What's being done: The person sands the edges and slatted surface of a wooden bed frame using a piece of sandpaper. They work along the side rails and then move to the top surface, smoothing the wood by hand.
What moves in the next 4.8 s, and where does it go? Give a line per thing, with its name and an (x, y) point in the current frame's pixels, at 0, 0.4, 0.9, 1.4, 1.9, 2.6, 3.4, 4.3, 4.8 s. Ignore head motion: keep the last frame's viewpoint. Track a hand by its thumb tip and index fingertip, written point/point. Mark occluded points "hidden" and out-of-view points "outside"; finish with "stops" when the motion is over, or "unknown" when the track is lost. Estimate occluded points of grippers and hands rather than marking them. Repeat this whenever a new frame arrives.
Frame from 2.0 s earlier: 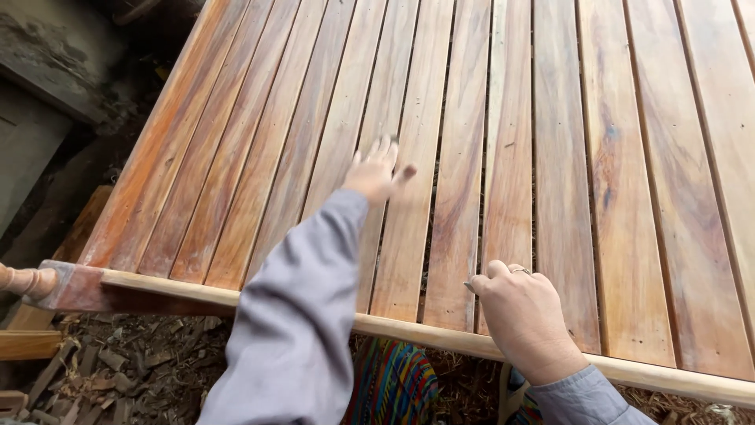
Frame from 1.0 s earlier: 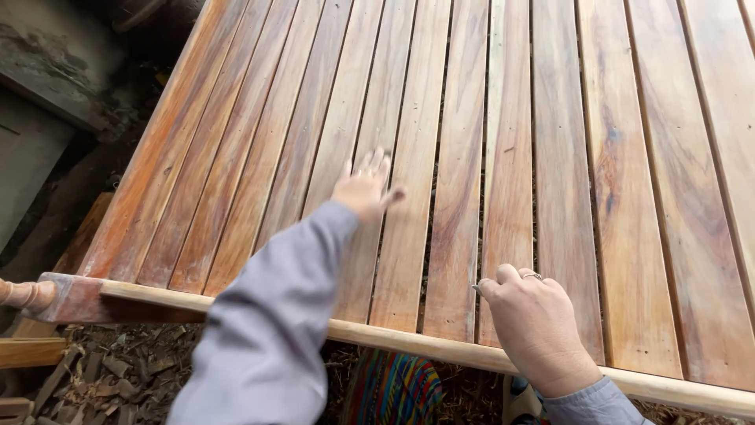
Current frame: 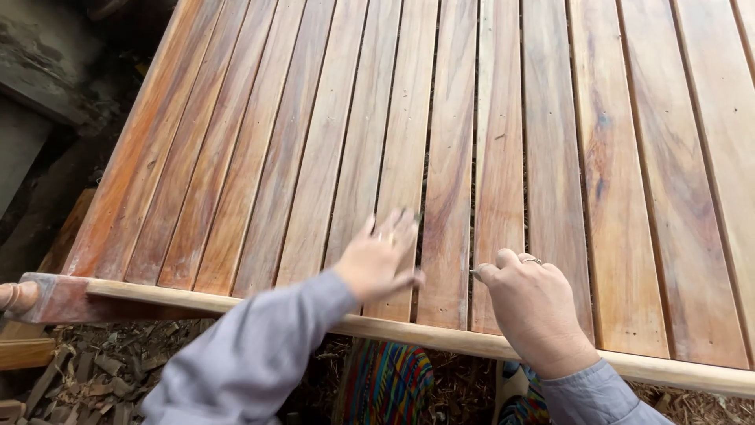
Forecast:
folded olive-green sandpaper piece: (410, 217) (427, 139) (418, 160) (398, 264) (408, 239) (417, 271) (453, 149) (477, 222) (494, 165)
narrow grey-green sandpaper strip: (474, 273) (477, 272) (481, 267) (487, 267) (477, 267) (485, 264) (503, 264) (527, 249) (564, 241)
left hand: (427, 276)/(416, 223) (461, 176)/(434, 143) (439, 196)/(422, 161) (405, 343)/(398, 276) (413, 290)/(412, 243) (413, 342)/(418, 281) (472, 185)/(462, 150) (488, 294)/(497, 232) (529, 215)/(517, 165)
right hand: (513, 287)/(494, 289) (511, 286)/(497, 290) (512, 280)/(493, 278) (515, 277)/(499, 278) (508, 278)/(490, 274) (515, 274)/(496, 272) (531, 274)/(510, 267) (552, 262)/(536, 249) (576, 244)/(561, 241)

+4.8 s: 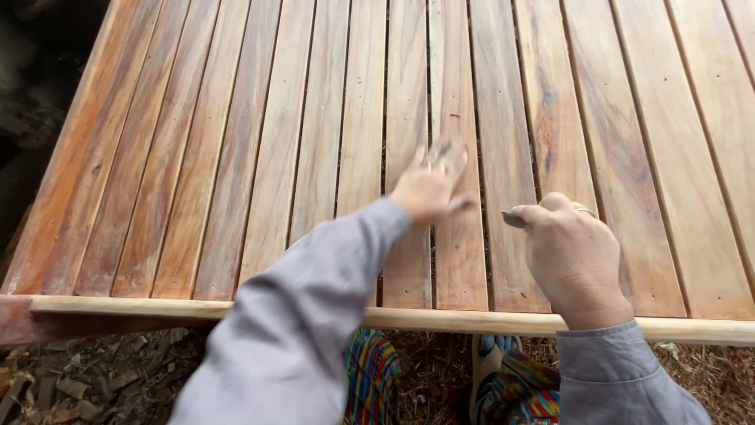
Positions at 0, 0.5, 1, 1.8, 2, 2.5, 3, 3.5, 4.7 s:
folded olive-green sandpaper piece: (446, 151) (448, 137) (443, 260) (363, 253) (354, 255) stops
narrow grey-green sandpaper strip: (513, 218) (511, 214) (476, 210) (463, 212) (467, 213) (467, 233) (451, 239) (439, 197) (449, 162)
left hand: (481, 197)/(468, 150) (483, 176)/(462, 136) (441, 275)/(451, 266) (367, 283)/(371, 262) stops
right hand: (523, 220)/(511, 218) (524, 216)/(512, 209) (489, 215)/(474, 208) (428, 243)/(444, 201) (432, 250)/(447, 203) (435, 278)/(453, 227) (419, 290)/(435, 236) (406, 240)/(429, 191) (414, 207)/(445, 165)

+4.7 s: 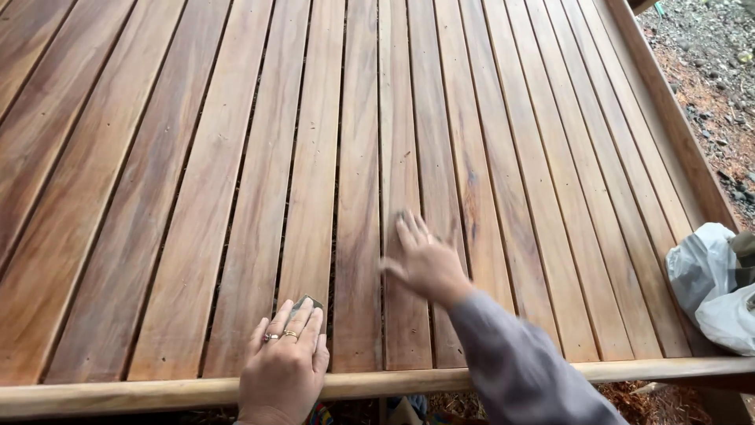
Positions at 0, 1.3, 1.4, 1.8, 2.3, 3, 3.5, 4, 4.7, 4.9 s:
narrow grey-green sandpaper strip: (407, 220) hidden hidden (400, 272) (399, 286) (399, 324) (414, 351) (411, 310) (411, 230) (413, 281)
right hand: (375, 260)/(398, 220) (381, 300)/(388, 253) (377, 238)/(388, 201) (386, 329)/(393, 271) (391, 337)/(388, 285) (403, 394)/(390, 324) (439, 358)/(411, 339) (402, 305)/(422, 243) (386, 266)/(401, 231) (389, 325)/(406, 280)

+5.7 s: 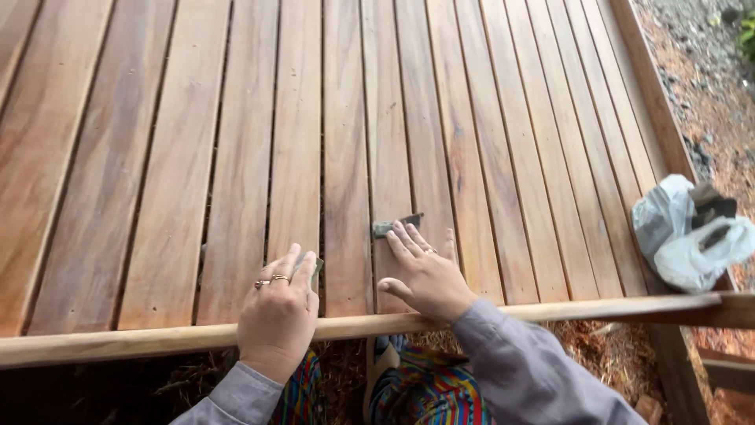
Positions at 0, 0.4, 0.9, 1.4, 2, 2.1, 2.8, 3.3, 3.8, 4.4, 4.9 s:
folded olive-green sandpaper piece: (313, 267) (312, 267) (312, 269) (311, 268) (307, 266) (308, 267) (309, 267) (315, 274) (287, 269) (277, 272) (267, 272)
narrow grey-green sandpaper strip: (396, 226) (390, 165) (394, 145) (397, 158) (360, 194) (358, 162) (344, 124) (342, 130) (347, 185) (344, 203) (344, 230)
left hand: (305, 290)/(311, 254) (306, 288)/(313, 259) (306, 291)/(312, 261) (307, 290)/(314, 262) (308, 292)/(317, 265) (308, 292)/(317, 265) (311, 295)/(319, 267) (310, 289)/(313, 265) (274, 274)/(267, 267) (269, 278)/(265, 268) (265, 274)/(266, 274)
right hand: (377, 284)/(391, 232) (360, 198)/(379, 159) (367, 165)/(386, 142) (371, 188)/(387, 153) (348, 233)/(352, 193) (339, 192)/(347, 159) (315, 157)/(336, 125) (313, 159)/(334, 128) (334, 223)/(337, 182) (337, 249)/(334, 202) (341, 279)/(333, 233)

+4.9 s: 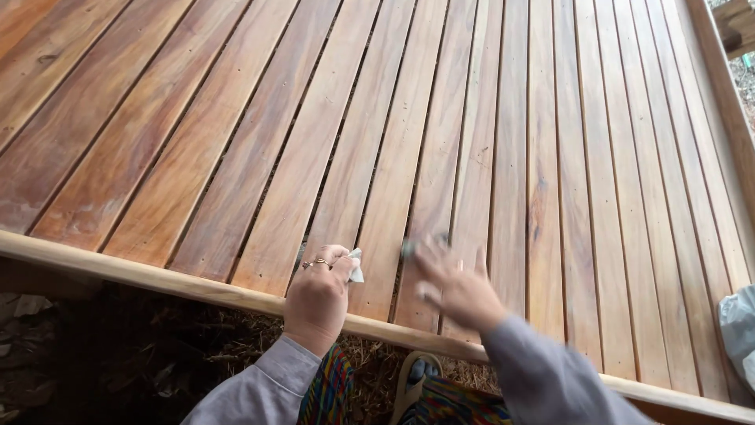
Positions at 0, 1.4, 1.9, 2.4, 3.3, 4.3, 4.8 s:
folded olive-green sandpaper piece: (353, 266) (346, 265) (344, 264) (335, 253) (415, 285) (509, 212) (503, 221)
narrow grey-green sandpaper strip: (423, 246) (521, 220) (522, 224) (528, 227) (539, 261) (550, 211) (561, 181)
left hand: (350, 267)/(352, 267) (334, 273)/(346, 267) (331, 273)/(346, 263) (325, 260)/(324, 246) (412, 284)/(401, 284) (506, 210)/(500, 207) (499, 231)/(499, 213)
right hand: (413, 290)/(412, 246) (492, 230)/(510, 216) (493, 236)/(511, 218) (502, 250)/(512, 220) (525, 299)/(521, 261) (524, 238)/(537, 212) (539, 191)/(544, 179)

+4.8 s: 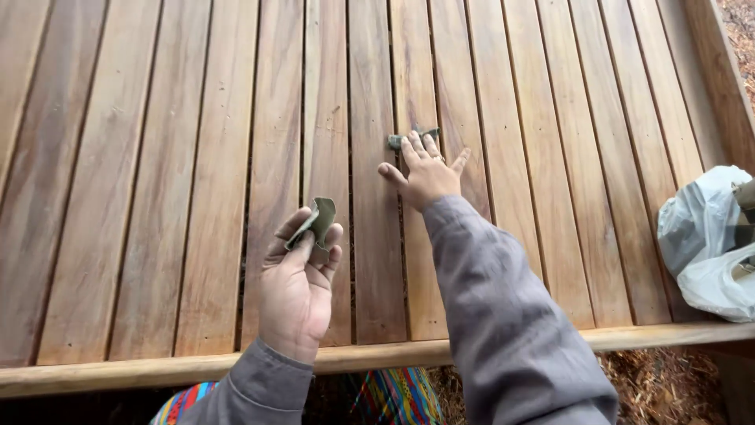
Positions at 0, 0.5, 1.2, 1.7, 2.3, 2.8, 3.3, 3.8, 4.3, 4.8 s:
folded olive-green sandpaper piece: (314, 224) (324, 237) (301, 232) (300, 236) (300, 234) (304, 230) (300, 225) (292, 222) (290, 224) (293, 229)
narrow grey-green sandpaper strip: (413, 138) (417, 144) (399, 121) (403, 95) (412, 104) (410, 115) (403, 163) (424, 224) (470, 261) (470, 268)
left hand: (312, 237)/(305, 217) (316, 241)/(310, 222) (291, 236)/(284, 218) (290, 239)/(284, 222) (291, 237)/(284, 219) (292, 234)/(288, 217) (288, 228)/(284, 211) (282, 223)/(276, 207) (280, 228)/(274, 210) (285, 229)/(281, 212)
right hand: (380, 163)/(403, 138) (387, 171)/(410, 139) (369, 148)/(394, 121) (367, 114)/(398, 94) (375, 129)/(409, 103) (381, 138)/(405, 112) (378, 203)/(396, 163) (400, 268)/(415, 220) (444, 307)/(465, 263) (441, 325)/(465, 273)

